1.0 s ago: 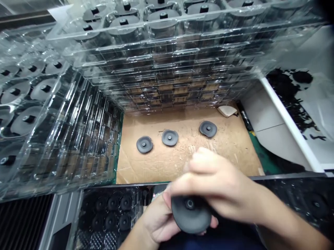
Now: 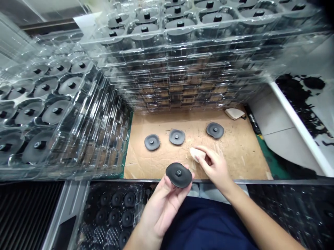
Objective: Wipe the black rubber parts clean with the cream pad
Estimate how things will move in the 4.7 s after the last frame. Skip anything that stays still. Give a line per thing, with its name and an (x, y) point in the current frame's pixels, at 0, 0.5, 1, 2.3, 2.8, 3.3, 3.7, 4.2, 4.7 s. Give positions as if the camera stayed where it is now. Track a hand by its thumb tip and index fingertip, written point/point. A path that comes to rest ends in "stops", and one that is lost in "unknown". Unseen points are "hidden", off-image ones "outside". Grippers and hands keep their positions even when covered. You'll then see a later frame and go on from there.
cream wedge-shaped pad: (197, 154) (170, 170) (189, 179) hidden (193, 158) (187, 166) (175, 184) (190, 204) (199, 163)
black oval rubber part: (179, 175) (178, 185) (189, 179) (174, 153) (170, 152) (172, 168) (181, 195) (180, 184) (174, 171)
left hand: (169, 173)/(179, 167) (183, 183)/(182, 172) (196, 187)/(193, 162) (168, 148)/(180, 142) (157, 149)/(171, 146) (162, 169)/(169, 155) (185, 194)/(179, 159) (180, 190)/(174, 158) (166, 177)/(169, 157)
right hand: (198, 157)/(192, 149) (190, 178)/(177, 173) (194, 177)/(182, 179) (175, 134)/(164, 138) (190, 161)/(187, 151) (187, 165)/(182, 162) (185, 203)/(167, 195) (210, 201)/(194, 195) (201, 164)/(194, 159)

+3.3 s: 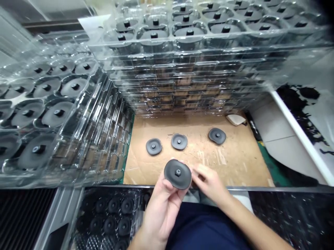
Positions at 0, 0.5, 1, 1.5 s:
cream wedge-shaped pad: (193, 172) (188, 198) (207, 219) (206, 170)
black oval rubber part: (178, 174) (190, 205) (190, 193) (182, 178)
left hand: (169, 176)/(174, 161) (197, 205)/(186, 166) (192, 201)/(182, 164) (175, 186)/(176, 164)
right hand: (192, 172)/(186, 168) (199, 217)/(179, 206) (224, 213)/(207, 206) (207, 171)/(199, 165)

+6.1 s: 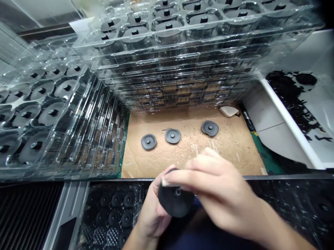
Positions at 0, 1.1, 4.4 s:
cream wedge-shaped pad: (167, 183) (162, 192) (188, 203)
right hand: (189, 191)/(168, 196) (190, 206)/(168, 194) (194, 221)/(183, 221)

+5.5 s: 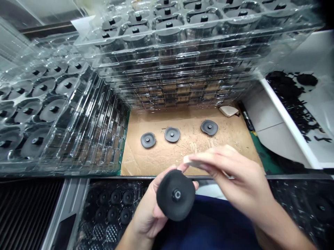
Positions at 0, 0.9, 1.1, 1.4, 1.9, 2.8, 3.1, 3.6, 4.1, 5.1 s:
cream wedge-shaped pad: (191, 162) (165, 178) (180, 198) (168, 186) (192, 154) (154, 178) (157, 183) (163, 192) (191, 186) (166, 185)
black oval rubber part: (176, 195) (173, 185) (172, 183) (174, 175) (171, 192) (174, 195) (161, 178) (167, 177) (172, 183) (176, 178)
left hand: (173, 207)/(179, 168) (175, 186)/(172, 161) (168, 192)/(173, 163) (177, 189)/(184, 163) (167, 197)/(177, 171) (161, 192)/(177, 171) (146, 184)/(160, 161) (166, 185)/(166, 161) (173, 190)/(173, 163) (175, 193)/(178, 165)
right hand: (201, 166)/(186, 165) (173, 184)/(159, 178) (187, 194)/(170, 190) (184, 187)/(169, 191) (193, 158)/(182, 154) (176, 176)/(161, 179) (186, 170)/(180, 170) (174, 196)/(157, 190) (197, 185)/(179, 180) (199, 196)/(173, 198)

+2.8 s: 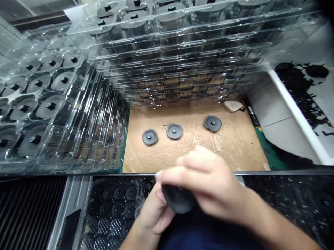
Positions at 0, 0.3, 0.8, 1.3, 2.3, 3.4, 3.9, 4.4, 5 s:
cream wedge-shaped pad: (158, 176) (161, 181) (167, 190) (196, 185) (171, 184) (174, 194) (202, 181) (171, 179) (184, 158)
black oval rubber part: (180, 194) (166, 176) (172, 176) (179, 183) (182, 177) (170, 175) (183, 183) (184, 187) (185, 191)
left hand: (167, 192)/(181, 169) (151, 183)/(164, 159) (172, 184)/(171, 159) (180, 190)/(178, 161) (182, 193)/(183, 163) (173, 179)/(171, 158) (179, 200)/(181, 162) unknown
right hand: (183, 176)/(167, 179) (190, 168)/(183, 168) (182, 197)/(163, 190) (206, 185)/(186, 180) (209, 197)/(181, 199) (173, 185)/(159, 182) (209, 183)/(192, 177) (192, 178)/(178, 184) (199, 158)/(188, 157)

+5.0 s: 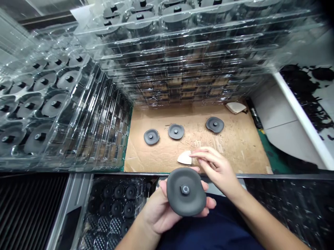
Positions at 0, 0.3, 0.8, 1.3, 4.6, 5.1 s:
black oval rubber part: (186, 192) (189, 191) (210, 194) (221, 218) hidden hidden
left hand: (165, 178)/(197, 170) (171, 184)/(193, 164) (209, 212)/(187, 168) (232, 243)/(196, 161) unknown
right hand: (200, 158)/(190, 158) (214, 167)/(205, 166) (234, 182)/(227, 171) (238, 233)/(229, 220) outside (207, 169)/(193, 152)

